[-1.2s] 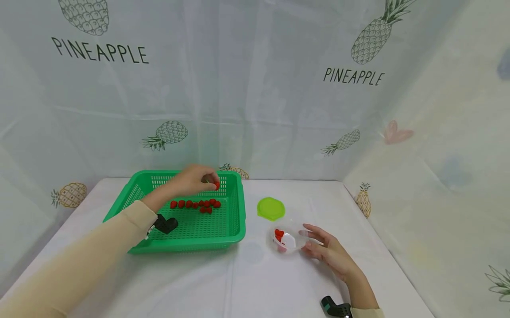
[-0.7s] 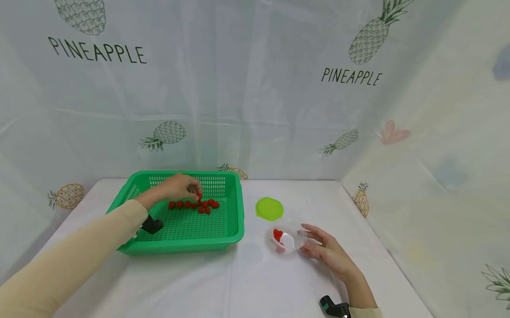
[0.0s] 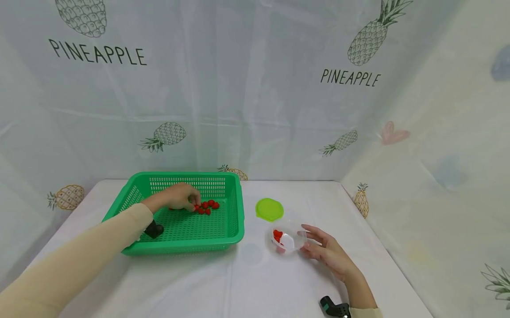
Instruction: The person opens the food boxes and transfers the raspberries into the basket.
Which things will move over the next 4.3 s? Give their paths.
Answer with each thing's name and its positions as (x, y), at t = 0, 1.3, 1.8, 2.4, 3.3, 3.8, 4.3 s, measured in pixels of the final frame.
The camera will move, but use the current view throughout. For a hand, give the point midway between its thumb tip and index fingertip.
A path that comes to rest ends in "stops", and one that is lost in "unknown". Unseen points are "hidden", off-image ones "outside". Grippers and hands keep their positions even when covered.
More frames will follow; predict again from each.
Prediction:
red raspberry: hidden hidden hidden hidden hidden (284, 240) (285, 227)
left hand: (196, 210) (234, 198) (277, 219) (285, 235) (287, 247) (286, 250) (287, 229)

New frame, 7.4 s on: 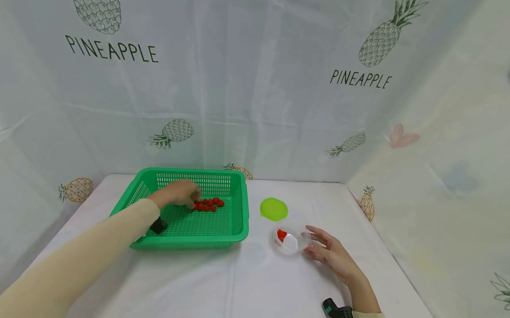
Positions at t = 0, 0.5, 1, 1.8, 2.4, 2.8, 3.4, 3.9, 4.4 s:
left hand: (195, 206) (218, 195) (258, 206) (288, 231) (289, 235) (289, 238) stops

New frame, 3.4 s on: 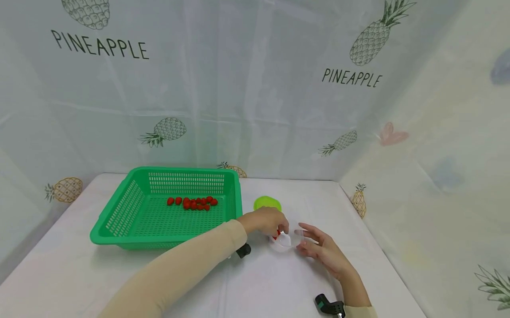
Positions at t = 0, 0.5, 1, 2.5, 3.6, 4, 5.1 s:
red raspberry: (278, 232) (280, 232) (282, 229) (270, 206) (189, 193) (181, 202) (178, 208)
left hand: (282, 238) (283, 239) (284, 237) (276, 208) (191, 195) (181, 202) (181, 203)

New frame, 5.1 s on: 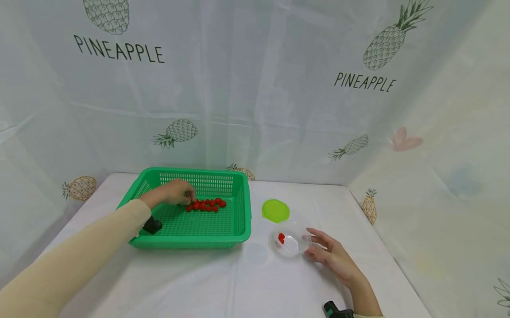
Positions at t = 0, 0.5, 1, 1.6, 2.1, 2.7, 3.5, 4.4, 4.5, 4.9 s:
left hand: (191, 204) (215, 200) (253, 209) (283, 222) (288, 233) (289, 240) (287, 239) (288, 243) (289, 243) (291, 238)

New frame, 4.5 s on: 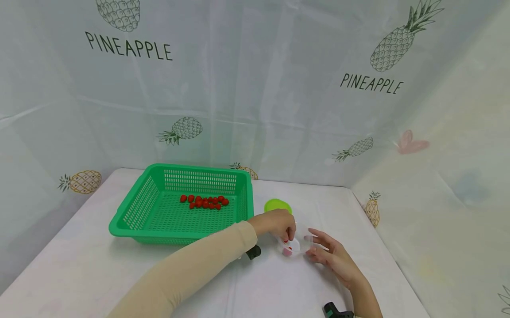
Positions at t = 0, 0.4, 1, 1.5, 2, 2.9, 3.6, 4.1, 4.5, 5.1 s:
red raspberry: (287, 238) (289, 235) (286, 217) (233, 188) (197, 185) (186, 201) (183, 211) stops
left hand: (291, 243) (293, 238) (289, 220) (234, 192) (197, 188) (184, 202) (198, 197) (234, 199) (266, 214) (292, 236)

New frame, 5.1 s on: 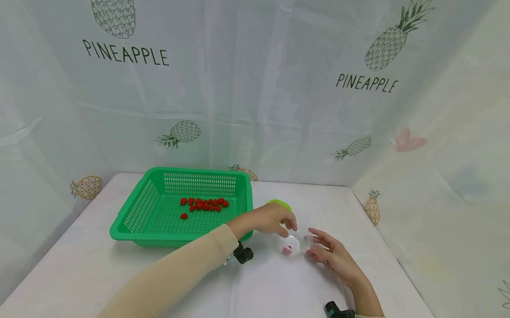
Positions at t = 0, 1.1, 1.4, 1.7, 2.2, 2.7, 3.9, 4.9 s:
red raspberry: (287, 250) (287, 250) (287, 250) (287, 250) (290, 246) (291, 237) (198, 190) (187, 204)
left hand: (293, 237) (294, 248) (293, 250) (292, 251) (293, 251) (294, 240) (197, 193) (184, 207)

